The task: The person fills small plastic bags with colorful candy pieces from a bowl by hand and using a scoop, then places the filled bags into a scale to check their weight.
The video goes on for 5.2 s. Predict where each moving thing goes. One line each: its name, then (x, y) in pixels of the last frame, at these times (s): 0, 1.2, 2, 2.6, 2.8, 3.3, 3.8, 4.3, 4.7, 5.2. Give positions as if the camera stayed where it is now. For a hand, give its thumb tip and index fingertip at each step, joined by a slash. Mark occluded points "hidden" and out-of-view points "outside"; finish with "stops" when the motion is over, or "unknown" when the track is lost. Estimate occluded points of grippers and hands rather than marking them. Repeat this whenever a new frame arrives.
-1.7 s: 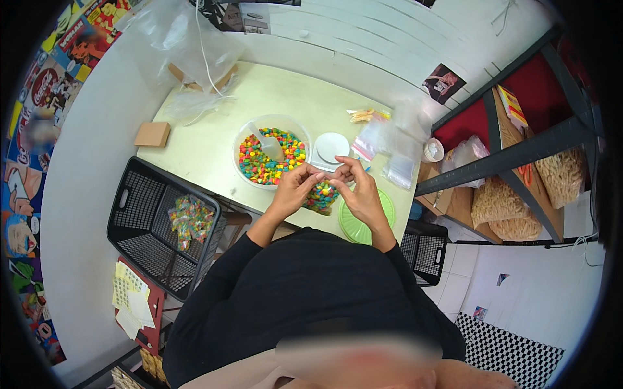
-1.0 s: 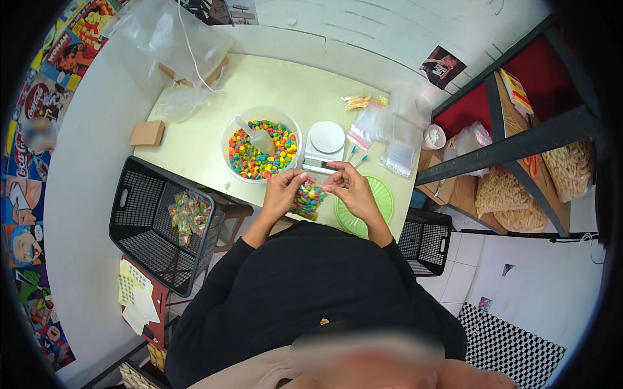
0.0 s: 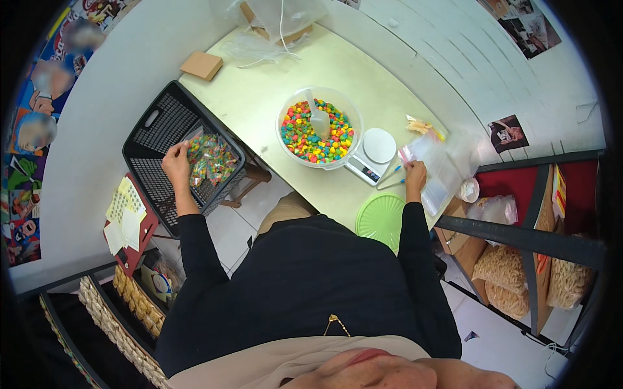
small clear zip bag: (416, 151) (374, 163) (369, 176) (373, 174) (370, 170) (375, 181) (365, 185) (353, 184) (311, 168) (283, 162)
left hand: (186, 141)/(183, 142) (371, 174)/(370, 176) (370, 186)/(362, 187) (369, 185)/(362, 182) (369, 187)/(363, 185) (368, 195)/(387, 173) (366, 194)/(372, 175) (360, 196)/(361, 173) (329, 179)/(317, 157) (301, 164)/(283, 149)
right hand: (407, 165)/(410, 163) (375, 182)/(378, 181) (370, 186)/(368, 185) (382, 183)/(386, 183) (375, 181)/(380, 182) (381, 184)/(386, 187) (374, 190)/(380, 186) (354, 191)/(354, 180) (334, 123)/(338, 120) (324, 102)/(330, 101)

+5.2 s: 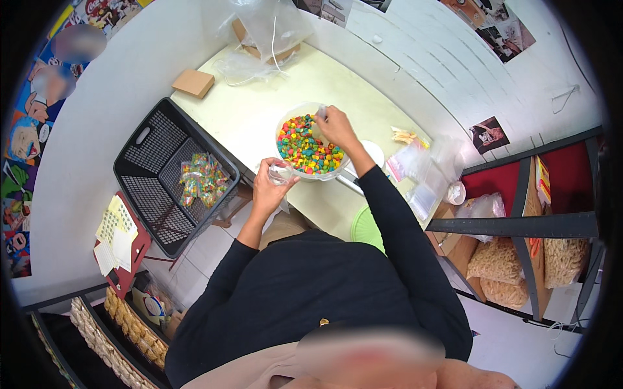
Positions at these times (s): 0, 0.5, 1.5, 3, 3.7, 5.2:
small clear zip bag: (279, 176) (275, 163) (276, 164) (297, 137) (302, 122) (278, 134)
translucent plastic scoop: (319, 128) (327, 135) (322, 144) (323, 122) (320, 111) (313, 142)
left hand: (297, 177)/(279, 163) (293, 164)/(274, 153) (293, 168)/(274, 155) (304, 141)/(291, 124) (322, 127)/(299, 108) (295, 133)/(276, 120)
right hand: (316, 117)/(321, 117) (332, 133)/(332, 130) (332, 134)/(334, 130) (360, 109)/(362, 107) (339, 113)/(344, 106) (327, 132)/(327, 132)

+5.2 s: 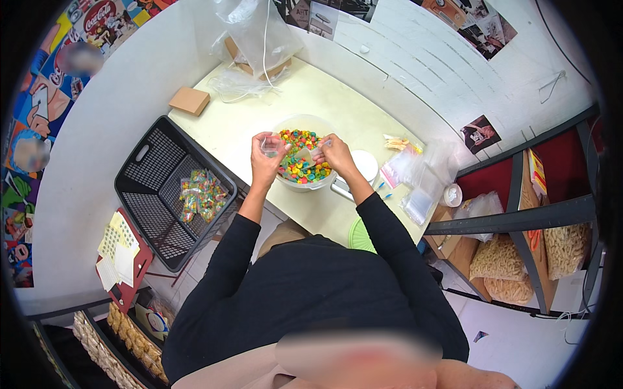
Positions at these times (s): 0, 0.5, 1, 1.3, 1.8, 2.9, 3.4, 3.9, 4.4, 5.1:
small clear zip bag: (273, 148) (273, 149) (271, 147) (280, 145) (302, 140) (273, 144) (275, 146) (274, 145) (297, 146) (298, 144)
translucent plastic scoop: (308, 154) (305, 153) (299, 148) (309, 138) (322, 128) (310, 151) (304, 151) (305, 142) (320, 126) (312, 152)
left hand: (289, 146)/(270, 134) (290, 146)/(272, 134) (289, 146)/(270, 133) (297, 148)/(278, 132) (314, 148)/(297, 129) (291, 144)/(273, 131) (293, 145)/(274, 131) (291, 147)/(273, 132) (308, 151)/(294, 131) (310, 151)/(291, 131)
right hand: (320, 143)/(321, 143) (322, 139)/(320, 140) (325, 138)/(324, 137) (346, 129)/(345, 128) (337, 117)/(338, 114) (320, 140)/(321, 139) (321, 138)/(321, 137) (334, 133)/(333, 132) (356, 113)/(356, 112) (317, 148)/(320, 140)

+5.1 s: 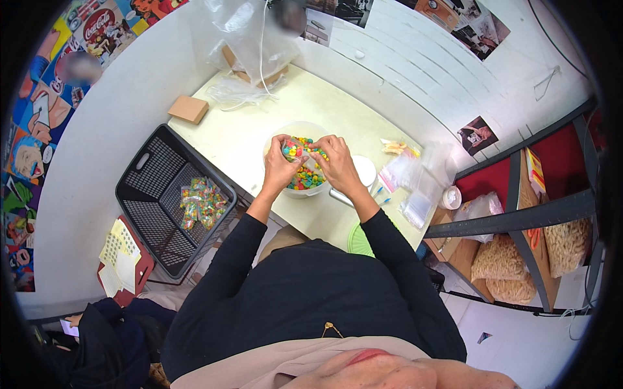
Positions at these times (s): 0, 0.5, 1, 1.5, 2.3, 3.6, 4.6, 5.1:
small clear zip bag: (295, 151) (305, 157) (300, 157) (316, 166) (334, 188) (232, 160) hidden hidden
small clear zip bag: hidden hidden hidden hidden hidden (394, 176) (370, 177) (359, 185)
left hand: (306, 157)/(288, 139) (296, 149)/(298, 146) (294, 144)/(293, 144) (312, 148)/(315, 144) (336, 170)/(335, 170) (222, 156)/(223, 155) (366, 187)/(365, 183) (363, 200)/(357, 201)
right hand: (313, 155)/(316, 147) (319, 154)/(319, 151) (323, 154)/(323, 152) (333, 150)/(334, 143) (350, 175)/(354, 160) (388, 184)/(388, 180) (382, 186)/(378, 186) (361, 203)/(365, 198)

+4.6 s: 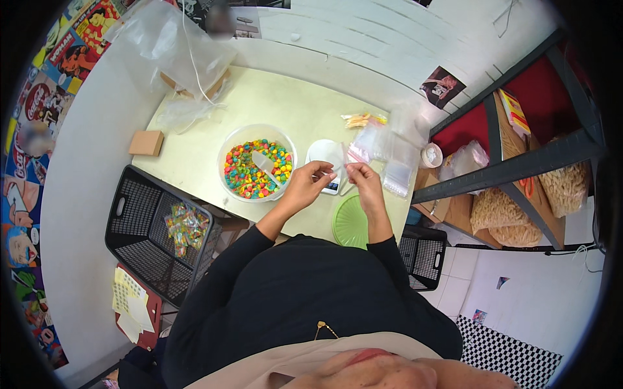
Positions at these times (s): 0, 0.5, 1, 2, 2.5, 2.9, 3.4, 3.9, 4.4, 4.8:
small clear zip bag: (334, 161) (324, 174) (330, 181) (302, 185) (254, 176) (248, 164) (223, 157) (233, 151) (232, 147) (233, 144)
translucent plastic scoop: (264, 162) (264, 162) (264, 162) (264, 162) (265, 163) (266, 163) (268, 164) (263, 146) (262, 161) (261, 158)
left hand: (331, 175)/(329, 170) (333, 187)/(327, 189) (333, 190)/(324, 191) (312, 192)/(301, 164) (270, 190)/(248, 158) (264, 172)/(249, 150) (240, 155)/(228, 151) (248, 148)/(236, 145) (248, 144)/(236, 141) (248, 140)/(236, 137)
right hand: (349, 167)/(346, 168) (331, 191)/(334, 185) (336, 189)/(337, 190) (310, 180)/(304, 175) (264, 171)/(257, 164) (249, 165)/(250, 155) (277, 184)/(282, 176) (272, 153)/(273, 151) (274, 154)/(277, 154) (279, 148)/(280, 149)

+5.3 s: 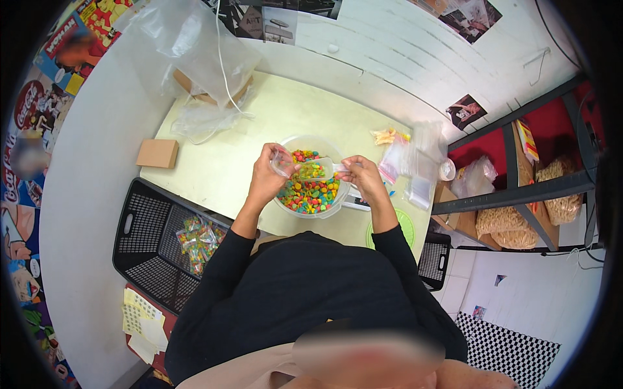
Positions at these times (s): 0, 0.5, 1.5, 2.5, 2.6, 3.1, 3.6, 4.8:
small clear zip bag: (282, 163) (309, 167) (312, 169) (308, 165) (311, 163) (305, 167) (287, 159) (291, 158)
translucent plastic scoop: (313, 170) (333, 163) (327, 166) (317, 184) (317, 184) (317, 184) (311, 181) (327, 181)
left hand: (298, 166)/(285, 153) (318, 177)/(309, 157) (318, 173)/(307, 152) (313, 171)/(307, 149) (305, 164)/(308, 148) (289, 150)/(302, 151) (263, 147)/(279, 147) (271, 150)/(285, 149)
right hand: (346, 159)/(344, 161) (369, 152)/(366, 153) (342, 167)/(345, 165) (327, 173)/(327, 169) (328, 172)/(328, 168) (326, 170)/(330, 157) (328, 201)/(328, 194) (340, 173)/(345, 185)

